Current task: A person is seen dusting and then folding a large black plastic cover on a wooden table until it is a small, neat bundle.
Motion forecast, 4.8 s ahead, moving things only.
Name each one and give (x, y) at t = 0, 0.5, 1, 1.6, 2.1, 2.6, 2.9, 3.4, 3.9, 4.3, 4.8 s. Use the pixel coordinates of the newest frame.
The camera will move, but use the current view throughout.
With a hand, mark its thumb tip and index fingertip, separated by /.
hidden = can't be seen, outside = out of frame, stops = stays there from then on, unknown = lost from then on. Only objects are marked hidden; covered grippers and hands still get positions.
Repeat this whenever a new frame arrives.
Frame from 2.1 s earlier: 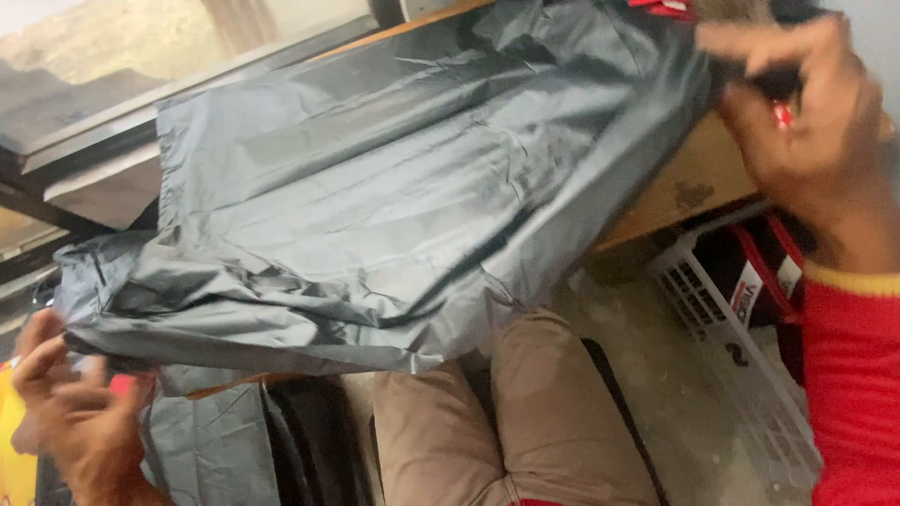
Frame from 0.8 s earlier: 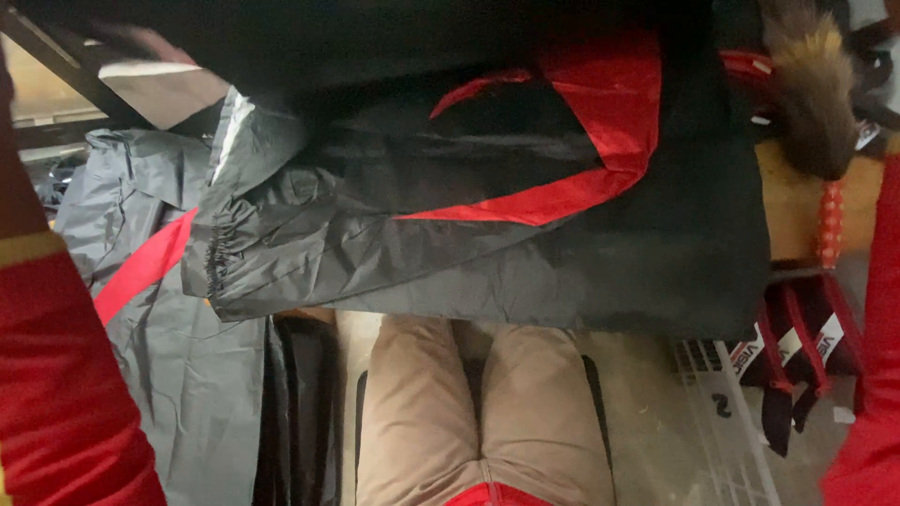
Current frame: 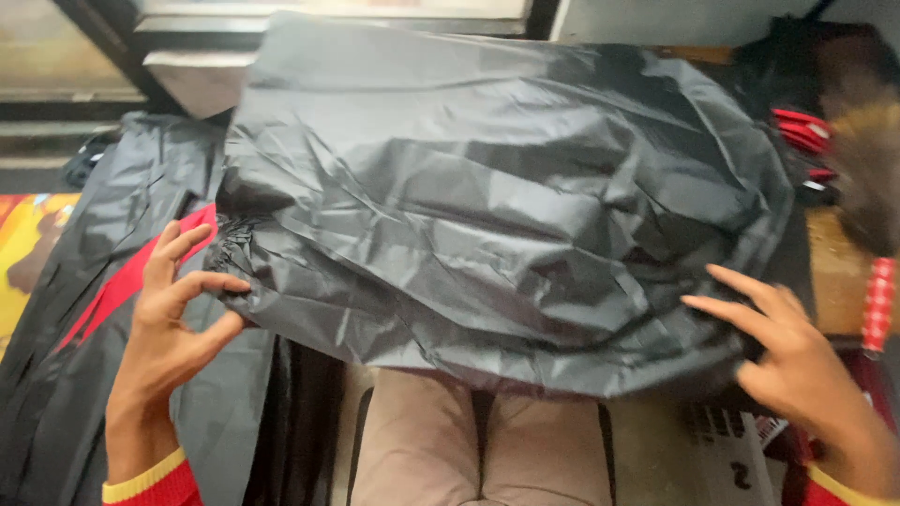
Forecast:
large black plastic cover with red stripe: (499, 218) (504, 226) (509, 237) (484, 243) (490, 242) (502, 240) (491, 244) (482, 265) (522, 175) (528, 177) (527, 169)
left hand: (235, 315)/(240, 285) (238, 325)/(220, 317) (244, 349)/(236, 343) (232, 397)/(210, 389) unknown
right hand: (758, 375)/(693, 303) (751, 299)/(799, 271) (765, 350)/(845, 338) (750, 312)/(776, 264) unknown

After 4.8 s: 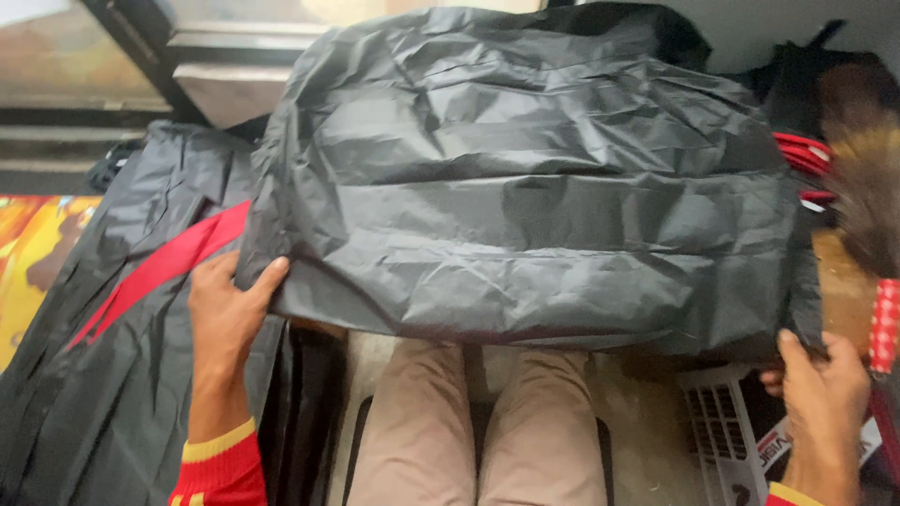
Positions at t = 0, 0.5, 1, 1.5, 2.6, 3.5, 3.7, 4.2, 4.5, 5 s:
large black plastic cover with red stripe: (527, 190) (521, 198) (524, 203) (514, 196) (476, 184) (483, 186) (477, 178) (479, 185) (480, 191) (483, 204)
feather duster with red handle: (872, 218) (872, 218) (872, 218) (872, 218) (872, 218) (872, 218) (872, 218) (872, 218) (872, 218) (826, 123)
left hand: (281, 264)/(260, 263) (252, 280)/(227, 280) (228, 270)/(196, 248) (444, 91)/(433, 58) (457, 101)/(446, 63) (389, 49)/(378, 32) (388, 51)/(377, 33) unknown
right hand: (789, 333)/(803, 335) (754, 323)/(775, 328) (855, 363)/outside (645, 161)/(675, 94) (572, 72)/(591, 53) (578, 73)/(598, 52) (554, 69)/(562, 28) unknown

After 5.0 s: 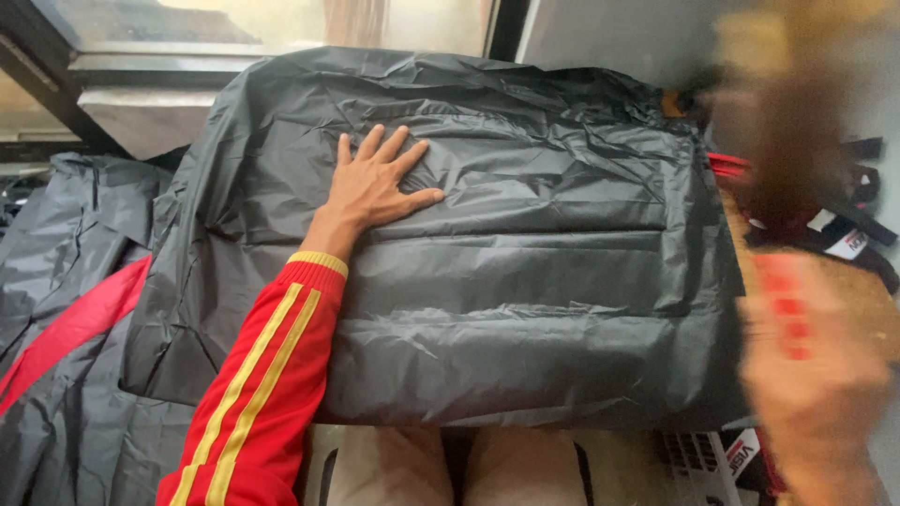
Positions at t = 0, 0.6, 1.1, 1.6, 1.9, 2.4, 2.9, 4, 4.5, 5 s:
large black plastic cover with red stripe: (450, 246) (435, 241) (426, 237) (444, 247) (469, 240) (466, 233) (456, 249) (486, 243) (469, 239) (475, 249)
feather duster with red handle: (785, 162) (625, 162) (547, 171) (561, 154) (376, 238) (397, 156) (338, 317) (478, 293) (476, 334) (684, 292)
left hand: (441, 193)/(426, 142) (436, 192)/(419, 140) (434, 192)/(416, 139) (320, 185)/(306, 140) (296, 278)/(262, 204) (296, 276)/(256, 189) (200, 237)/(182, 243) (204, 253)/(189, 254) (202, 248)/(184, 252) (179, 243)/(162, 246)
right hand: (762, 306)/(778, 266) (682, 273)/(677, 239) (629, 296)/(618, 261) (631, 275)/(617, 236) (474, 305)/(454, 272) (463, 229)/(459, 217) (464, 398)/(432, 356) (608, 405)/(590, 353) (605, 496)/(602, 456) unknown

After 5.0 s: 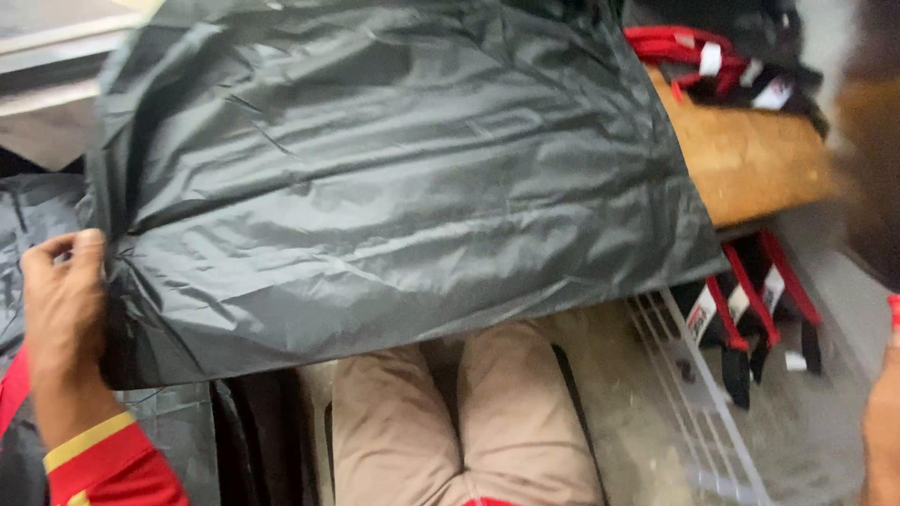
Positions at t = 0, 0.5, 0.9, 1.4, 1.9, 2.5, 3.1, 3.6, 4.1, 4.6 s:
large black plastic cover with red stripe: (401, 176) (403, 166) (402, 167) (404, 194) (424, 281) (382, 237) (354, 254) (329, 289) (332, 387) (346, 450)
feather duster with red handle: (606, 166) (759, 100) (743, 100) (743, 100) (743, 100) (743, 100) (743, 100) hidden hidden hidden
left hand: (90, 234)/(78, 243) (123, 365)/(111, 357) (158, 378)/(120, 358) (90, 434)/(89, 386) unknown

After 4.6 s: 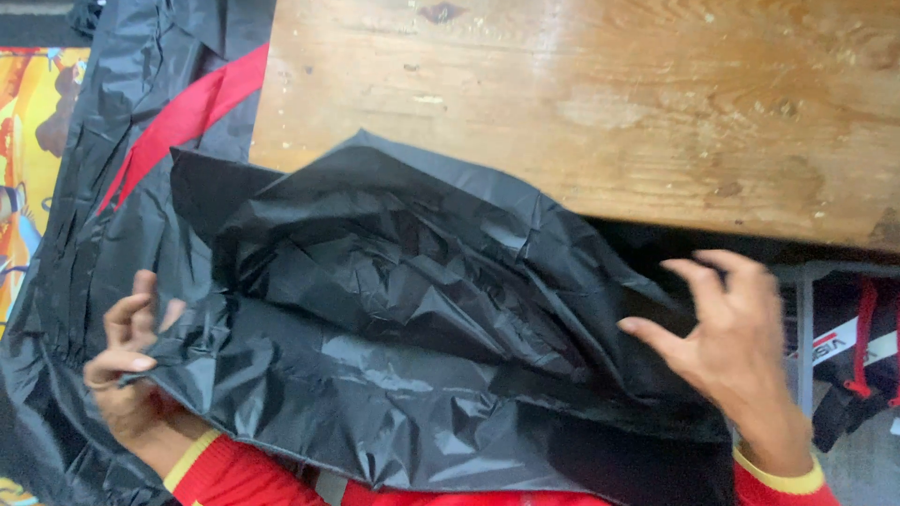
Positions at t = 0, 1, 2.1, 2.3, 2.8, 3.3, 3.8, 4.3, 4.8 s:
large black plastic cover with red stripe: (422, 330) (430, 337) (465, 351) (469, 352) (482, 301) outside outside outside outside
left hand: (164, 354)/(147, 367) (333, 241)/(301, 187) (240, 301)/(271, 281) (255, 302)/(273, 264) (101, 225)/(160, 182) unknown
right hand: (630, 327)/(676, 259) (615, 355)/(578, 318) (640, 289)/(639, 233) (653, 272)/(632, 260) (834, 319)/(770, 262) (559, 95)/(571, 81) outside outside (767, 16)/outside

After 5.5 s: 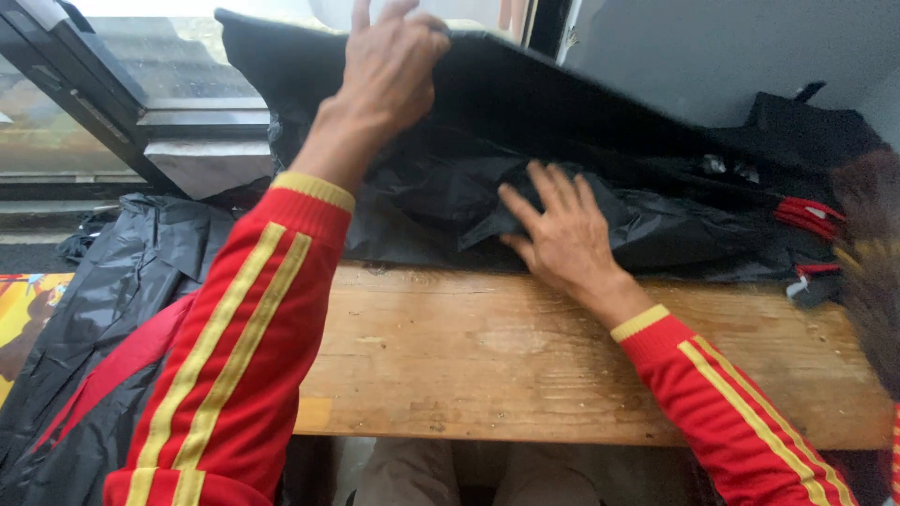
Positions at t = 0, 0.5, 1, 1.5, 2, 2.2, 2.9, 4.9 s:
large black plastic cover with red stripe: (506, 162) (524, 190) (528, 191) (512, 207) (504, 207) (504, 210) (501, 221) (458, 338)
left hand: (416, 64)/(437, 60) (433, 238)/(429, 194) (418, 231)/(419, 202) (431, 244)/(424, 227) (429, 250)/(417, 231) (430, 240)/(417, 233) (399, 247)/(411, 229) unknown
right hand: (507, 236)/(502, 188) (553, 250)/(552, 192) (666, 253)/(672, 225) (667, 239)/(677, 222) (640, 280)/(676, 232) (647, 254)/(676, 235) (621, 276)/(662, 230) (667, 265)/(665, 212)

